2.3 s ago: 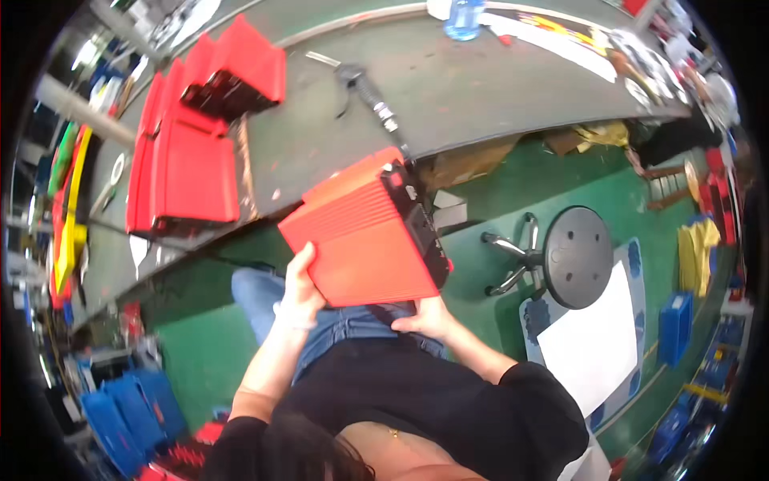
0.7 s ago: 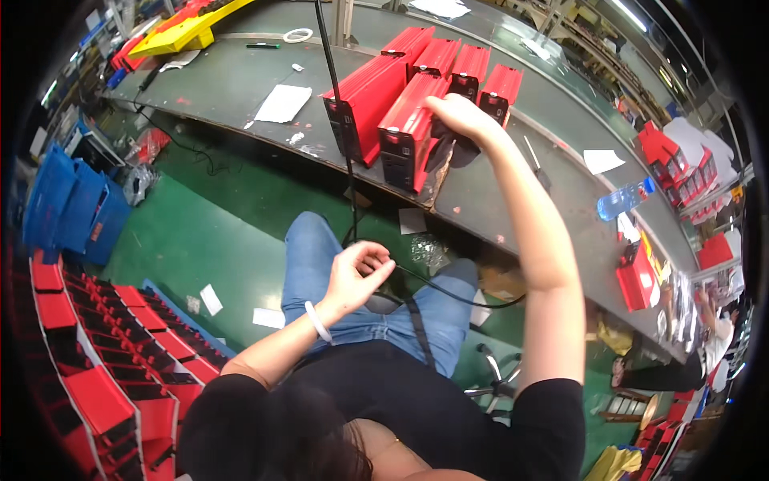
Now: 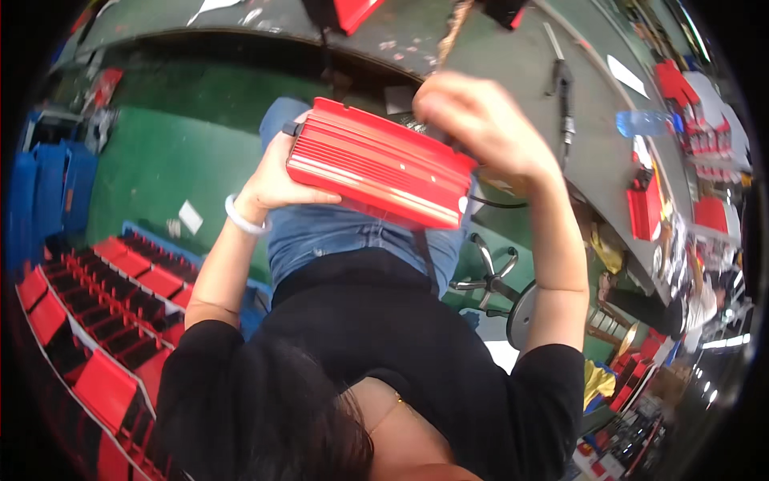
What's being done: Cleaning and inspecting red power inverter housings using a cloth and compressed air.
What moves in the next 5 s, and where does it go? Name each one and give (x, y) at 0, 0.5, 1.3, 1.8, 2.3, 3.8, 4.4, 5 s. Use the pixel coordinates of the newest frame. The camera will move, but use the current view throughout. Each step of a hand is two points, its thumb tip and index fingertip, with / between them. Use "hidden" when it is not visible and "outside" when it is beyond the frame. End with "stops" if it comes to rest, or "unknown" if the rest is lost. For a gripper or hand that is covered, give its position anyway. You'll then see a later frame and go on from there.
red power inverter: (380, 166) (306, 168) (320, 171) (314, 168) (320, 169) (310, 151) (230, 191) (226, 197)
gray cleaning cloth: (405, 81) (356, 136) (374, 141) (381, 144) (310, 167) hidden hidden hidden
black air blow gun: (562, 87) (562, 87) (562, 87) (562, 87) (562, 87) (598, 125) (314, 168) (305, 173)
left hand: (337, 200)/(331, 114) (304, 200)/(275, 159) (306, 201)/(284, 163) (301, 202)/(276, 167) (302, 197)/(281, 165) (299, 187)/(265, 152) (232, 212)/(207, 204) (231, 221)/(204, 212)
right hand: (428, 104)/(427, 115) (363, 138)/(357, 124) (385, 158)/(371, 148) (402, 145)/(384, 133) (311, 202)/(289, 191) (594, 128)/(588, 100) (318, 194)/(323, 190) (306, 198)/(309, 195)

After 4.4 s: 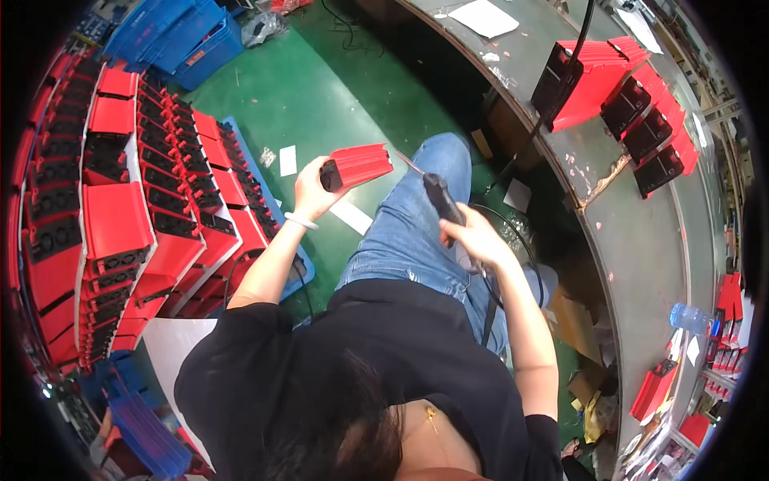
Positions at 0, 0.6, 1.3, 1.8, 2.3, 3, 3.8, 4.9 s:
red power inverter: (358, 167) (349, 168) (351, 171) (353, 172) (334, 162) (338, 163) (338, 164) (345, 163)
black air blow gun: (442, 202) (432, 199) (419, 196) (427, 196) (424, 217) (425, 213) (417, 223) (423, 211)
left hand: (349, 185)/(333, 161) (340, 191)/(323, 165) (340, 190)/(324, 167) (342, 190)/(326, 166) (323, 157)/(312, 151) (307, 156)/(324, 163) (309, 155)/(322, 163) (312, 155)/(328, 161)
right hand: (439, 224)/(443, 224) (427, 220)/(429, 220) (417, 219)/(417, 218) (423, 217)/(424, 216) (430, 245)/(436, 229) (433, 237)/(442, 222) (431, 249)/(436, 233) (432, 236)/(436, 216)

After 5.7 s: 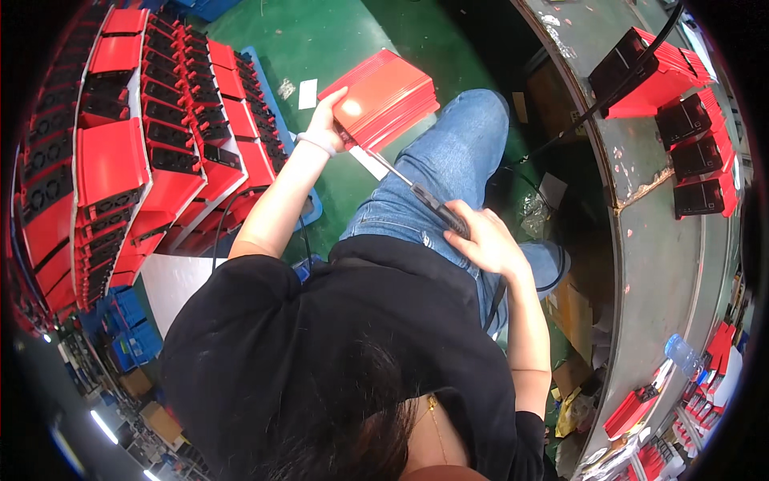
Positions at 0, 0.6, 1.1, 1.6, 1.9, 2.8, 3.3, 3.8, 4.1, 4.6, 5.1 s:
red power inverter: (380, 100) (379, 97) (412, 125) (431, 135) (436, 145) (480, 185) (486, 187) (490, 191) (495, 198) (497, 195) (485, 199)
gray cleaning cloth: hidden hidden hidden (541, 233) (505, 178) (554, 195) (561, 195) (560, 192) (539, 195) (556, 189) (499, 147)
black air blow gun: (439, 209) (496, 251) (662, 349) (659, 316) stops
left hand: (346, 84)/(362, 94) (335, 93)/(349, 83) (368, 110)/(401, 85) (383, 116)/(410, 102) (396, 127)/(416, 113) (459, 195)/(454, 144) (461, 194)/(471, 141) (459, 200)/(473, 145) (467, 208)/(476, 155) (476, 209)/(481, 162) (478, 211)/(483, 162)
right hand: (455, 228)/(457, 204) (492, 281)/(491, 249) (661, 352)/(657, 341) (572, 234)/(572, 219) (499, 179)/(510, 173) (565, 184)/(568, 173) (597, 192)/(585, 179) (556, 217)/(562, 221) (540, 224)/(539, 216) (564, 196)/(556, 181) (509, 172)/(508, 161)

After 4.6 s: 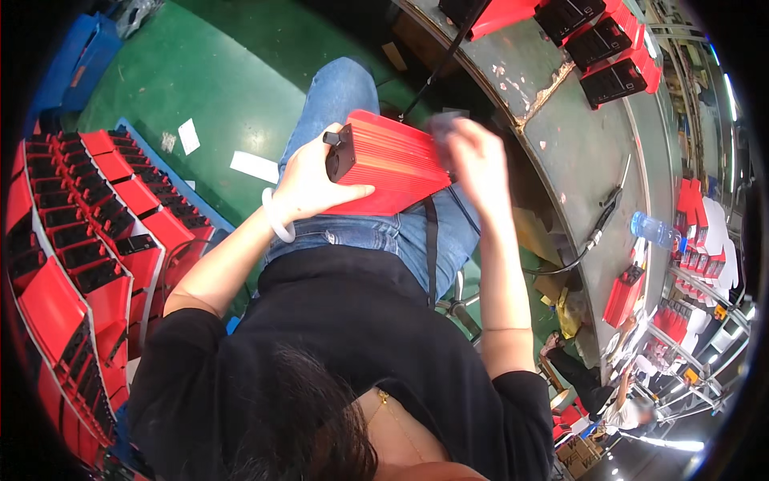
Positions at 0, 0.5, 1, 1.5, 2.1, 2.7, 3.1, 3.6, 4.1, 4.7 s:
red power inverter: (384, 165) (374, 174) (382, 163) (372, 162) (376, 175) (368, 178) (363, 171) (365, 186) (370, 193) (365, 201)
gray cleaning cloth: (443, 132) (364, 119) (443, 149) (383, 111) (453, 157) (429, 166) (390, 152) (420, 176) (471, 173) (419, 179)
left hand: (369, 189)/(355, 139) (371, 189)/(358, 138) (362, 185)/(354, 136) (354, 179)/(345, 120) (345, 205)/(345, 135) (345, 212)/(340, 159) (352, 208)/(351, 151) (333, 216)/(338, 153) (335, 219)/(339, 159) (342, 227)/(343, 174)
right hand: (454, 136)/(440, 124) (385, 139)/(379, 128) (453, 170)/(441, 158) (404, 137)/(385, 124) (462, 179)/(463, 172) (433, 202)/(433, 184) (379, 193)/(376, 172) (440, 209)/(427, 198) (478, 182)/(472, 172) (410, 209)/(403, 190)

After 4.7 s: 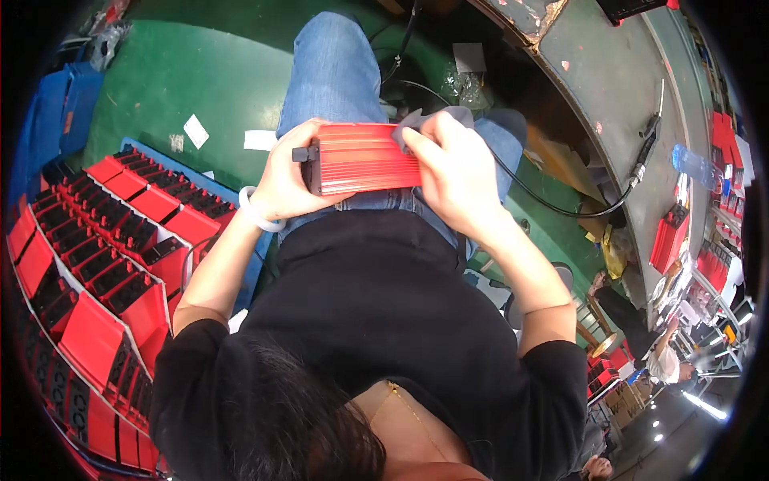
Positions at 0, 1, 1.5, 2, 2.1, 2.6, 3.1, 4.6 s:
red power inverter: (370, 158) (372, 160) (383, 160) (384, 158) (384, 157) (378, 151) (379, 151) (358, 146)
gray cleaning cloth: (427, 123) (389, 139) (404, 99) (417, 122) (417, 121) (426, 98) (455, 127) (452, 131)
left hand: (351, 191)/(340, 134) (358, 189)/(352, 135) (352, 190)/(342, 134) (354, 190)/(345, 134) (353, 190)/(345, 134) (351, 186)/(340, 127) (348, 187)/(333, 126) (335, 177)/(316, 115)
right hand: (422, 158)/(410, 139) (413, 162)/(397, 144) (433, 137)/(434, 113) (430, 134)/(426, 119) (428, 134)/(426, 119) (474, 106)/(465, 90) (470, 159)/(472, 143) (423, 162)/(427, 156)

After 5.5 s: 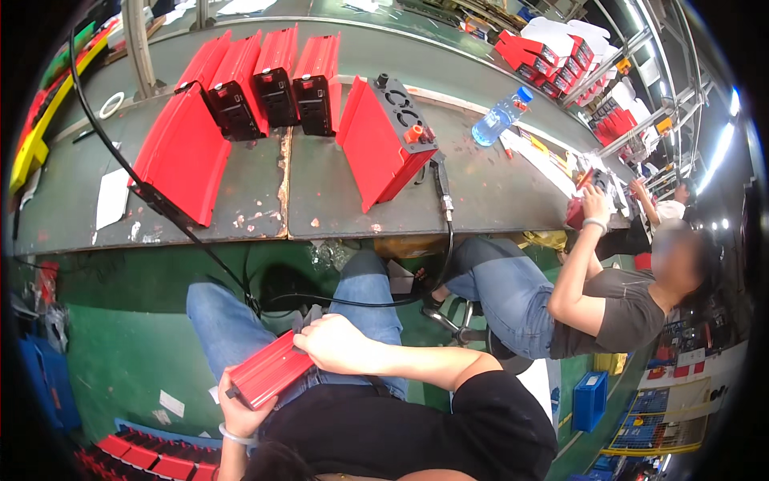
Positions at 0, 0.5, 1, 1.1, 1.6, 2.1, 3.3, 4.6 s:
red power inverter: (272, 369) (274, 351) (290, 328) (288, 327) (277, 331) (271, 337) (191, 346) (202, 319)
gray cleaning cloth: (306, 319) (312, 311) (256, 326) (254, 323) (314, 293) hidden (266, 318) (237, 285)
left hand: (275, 400)/(238, 369) (274, 381)/(246, 352) (278, 363)/(252, 330) (278, 362)/(251, 329) (276, 360)/(250, 325) (274, 365)/(247, 332) (169, 375)/(183, 350) (173, 355)/(193, 327)
right hand: (311, 348)/(309, 344) (317, 331)/(316, 330) (269, 341)/(256, 335) (271, 338)/(255, 330) (310, 314)/(311, 313) (297, 325)/(295, 322) (272, 347)/(270, 331) (256, 303)/(254, 298)

